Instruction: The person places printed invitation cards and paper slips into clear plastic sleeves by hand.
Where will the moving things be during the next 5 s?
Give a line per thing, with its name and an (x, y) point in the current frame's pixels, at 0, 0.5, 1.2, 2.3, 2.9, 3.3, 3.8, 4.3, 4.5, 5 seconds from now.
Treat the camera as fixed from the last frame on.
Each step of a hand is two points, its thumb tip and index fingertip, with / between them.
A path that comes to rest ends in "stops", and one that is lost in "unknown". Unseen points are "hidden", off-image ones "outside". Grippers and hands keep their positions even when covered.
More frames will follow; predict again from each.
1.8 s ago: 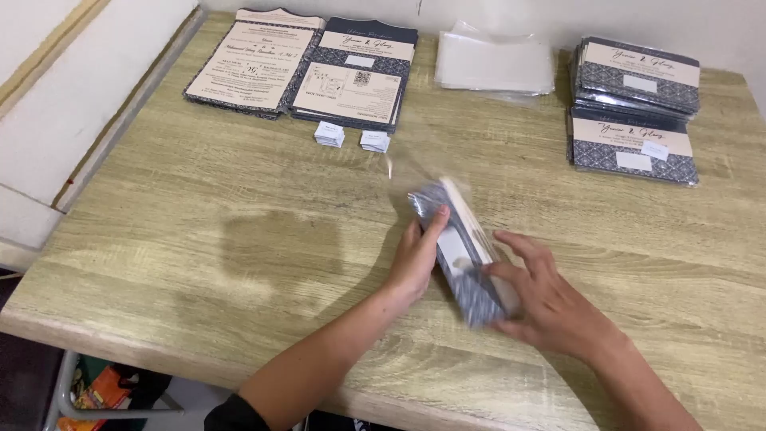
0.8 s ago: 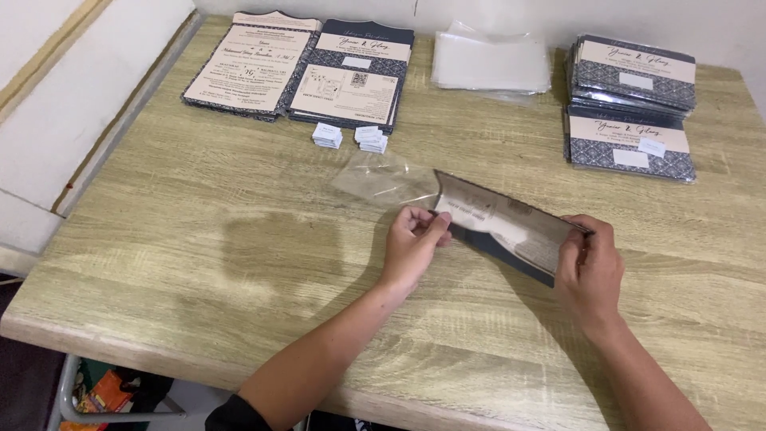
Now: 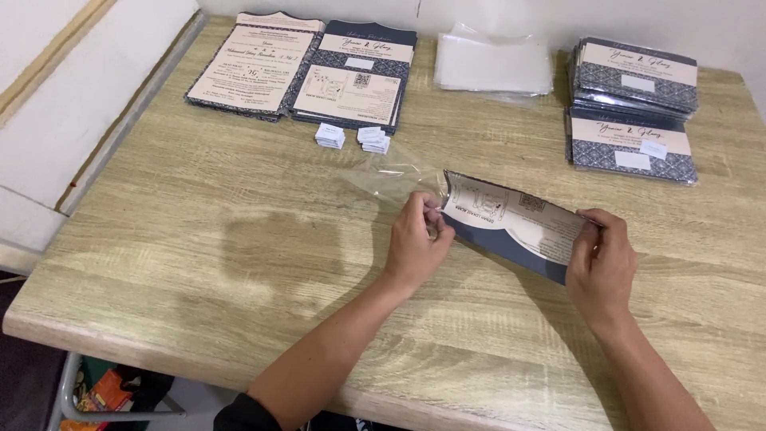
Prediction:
folded navy and cream invitation card: (515, 224) (525, 226) (510, 222) (499, 265) (498, 280) (507, 284) (496, 317) (505, 315) (516, 310) (520, 315)
clear plastic sleeve: (393, 177) (399, 176) (398, 159) (437, 155) (465, 157) (481, 160) (416, 235) (394, 316) (392, 312) (399, 313)
left hand: (443, 225)/(439, 209) (447, 231)/(441, 208) (443, 220)/(431, 202) (458, 230)/(451, 194) (481, 253)/(470, 207) (481, 255)/(476, 216) (466, 255)/(499, 240) (455, 240)/(474, 273) (452, 256)/(464, 265) (465, 272)/(469, 274)
right hand: (593, 230)/(587, 214) (605, 224)/(602, 210) (527, 252)/(517, 249) (519, 261)/(531, 228) (528, 252)/(523, 247) (537, 248)/(534, 264) (511, 272)/(496, 273) (518, 279)/(509, 271) (516, 276)/(506, 274) (518, 287)/(501, 292)

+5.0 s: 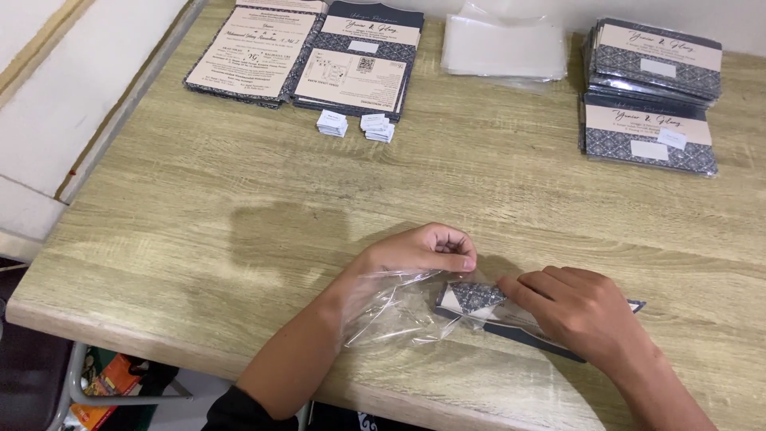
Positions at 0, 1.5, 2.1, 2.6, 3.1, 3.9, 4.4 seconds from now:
folded navy and cream invitation card: (527, 314) (549, 290) (586, 283) (589, 277) (604, 275) stops
clear plastic sleeve: (401, 309) (435, 218) (430, 200) (445, 223) (440, 222) (449, 219) (457, 203)
left hand: (471, 267)/(474, 269) (414, 203)/(410, 181) (409, 173)/(379, 159) (429, 197)/(404, 160) (415, 202)/(393, 163) (350, 165)/(407, 165) (403, 175)/(396, 178)
right hand: (525, 285)/(507, 289) (550, 246)/(551, 237) (583, 235)/(582, 226) (570, 227)/(573, 210) (493, 261)/(489, 256) (532, 250)/(529, 243) (539, 245)/(536, 236)

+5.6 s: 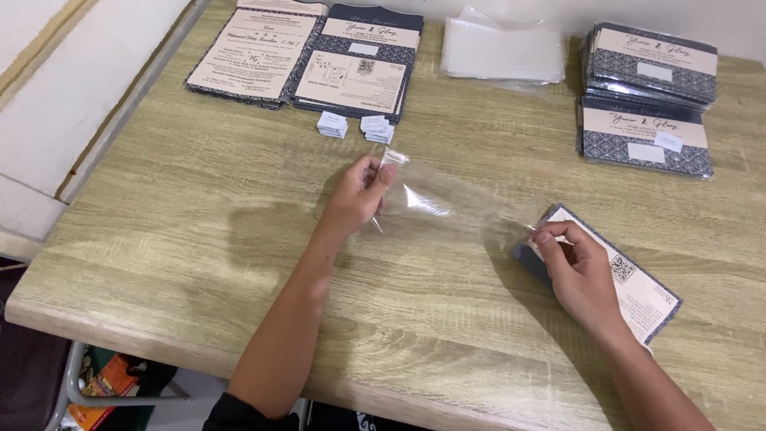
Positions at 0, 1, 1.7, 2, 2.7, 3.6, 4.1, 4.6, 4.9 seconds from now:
folded navy and cream invitation card: (602, 278) (602, 278) (602, 278) (602, 278) (602, 278) (602, 278) (591, 264) (591, 270) (562, 247)
clear plastic sleeve: (449, 206) (442, 226) (434, 226) (434, 229) (439, 235) (437, 228) (435, 224) (418, 220) (418, 220)
left hand: (392, 172)/(389, 177) (497, 268)/(484, 257) (479, 241)/(474, 246) (474, 236)/(463, 246) (498, 265)/(479, 252) (469, 237)/(478, 232) (459, 219)/(462, 212) (452, 222)/(452, 213) (451, 223)/(452, 212)
right hand: (546, 238)/(536, 240) (533, 247)/(513, 229) (522, 262)/(515, 240) (495, 267)/(489, 234) (485, 275)/(496, 267) (494, 287)/(493, 282) (512, 274)/(514, 239) (549, 296)/(571, 225) (551, 273)/(550, 228)

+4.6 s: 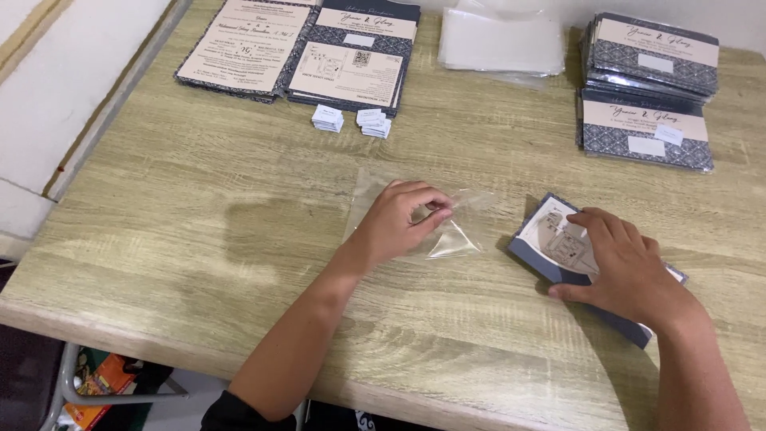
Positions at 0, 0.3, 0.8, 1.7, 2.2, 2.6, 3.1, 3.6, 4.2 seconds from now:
folded navy and cream invitation card: (592, 266) (563, 243) (551, 252) (522, 275) (522, 291) (526, 301) (509, 296) (488, 279) (466, 247)
clear plastic sleeve: (416, 215) (417, 216) (417, 220) (420, 227) (430, 239) (435, 251) (430, 247) (427, 240) (433, 226)
left hand: (451, 217)/(451, 208) (450, 219)/(451, 207) (456, 224)/(458, 213) (463, 243)/(469, 230) (463, 244)/(473, 234) (455, 236)/(462, 222) (466, 247)/(480, 226) (484, 273)/(491, 232) (454, 307)/(475, 241)
right hand: (549, 292)/(571, 220) (551, 269)/(551, 224) (543, 278)/(540, 244) (543, 261)/(538, 235) (542, 255)/(522, 247) (539, 263)/(520, 256) (528, 263)/(516, 256) (524, 285)/(524, 257) (498, 328)/(498, 296)

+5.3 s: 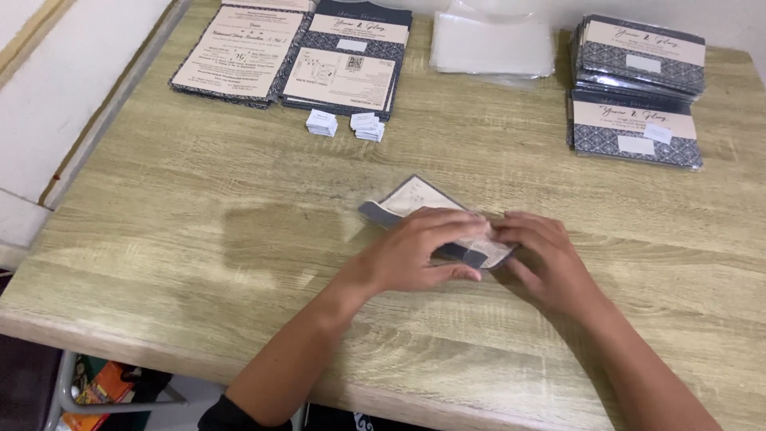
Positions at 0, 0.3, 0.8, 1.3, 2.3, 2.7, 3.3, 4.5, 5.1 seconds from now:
folded navy and cream invitation card: (438, 225) (477, 218) (439, 267) (431, 292) (429, 301) (446, 297) (458, 298) stops
clear plastic sleeve: (436, 224) (477, 218) (439, 267) (433, 291) (430, 299) (447, 296) (459, 296) stops
left hand: (478, 284)/(491, 233) (471, 255)/(438, 179) (459, 223)/(438, 197) (467, 244)/(454, 230) (456, 221)/(440, 219) (448, 222)/(448, 208) (509, 298)/(506, 262) stops
right hand: (499, 262)/(494, 242) (541, 240)/(543, 240) (498, 271)/(496, 269) (499, 270)/(496, 268) (497, 265)/(505, 232) (511, 247)/(512, 232) (520, 244)/(524, 236) (535, 246)/(537, 239) (530, 240)/(542, 235)

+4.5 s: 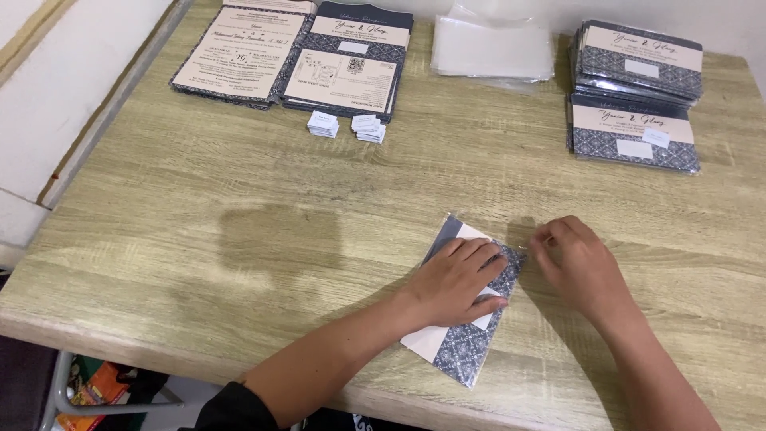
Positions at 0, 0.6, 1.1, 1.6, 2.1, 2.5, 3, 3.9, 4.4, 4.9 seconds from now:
folded navy and cream invitation card: (458, 299) (457, 300) (457, 300) (458, 300) (458, 300) (456, 300) (453, 297) (443, 291) (455, 300) (457, 301)
clear plastic sleeve: (460, 298) (459, 299) (459, 299) (459, 299) (460, 299) (458, 299) (453, 297) (443, 291) (455, 300) (457, 301)
left hand: (503, 301)/(504, 264) (507, 303)/(503, 263) (504, 301)/(505, 264) (507, 304)/(504, 261) (506, 305)/(505, 264) (504, 292)/(507, 261) (474, 247)/(473, 210) (462, 252)/(462, 222) (490, 294)/(485, 266) (493, 297)/(491, 263)
right hand: (535, 249)/(537, 242) (530, 243)/(543, 238) (529, 246)/(530, 241) (522, 249)/(529, 247) (532, 238)/(527, 246) (515, 256)/(516, 242) (506, 257)/(504, 251) (511, 270)/(507, 255) (513, 254)/(518, 247) (492, 242)/(500, 230)

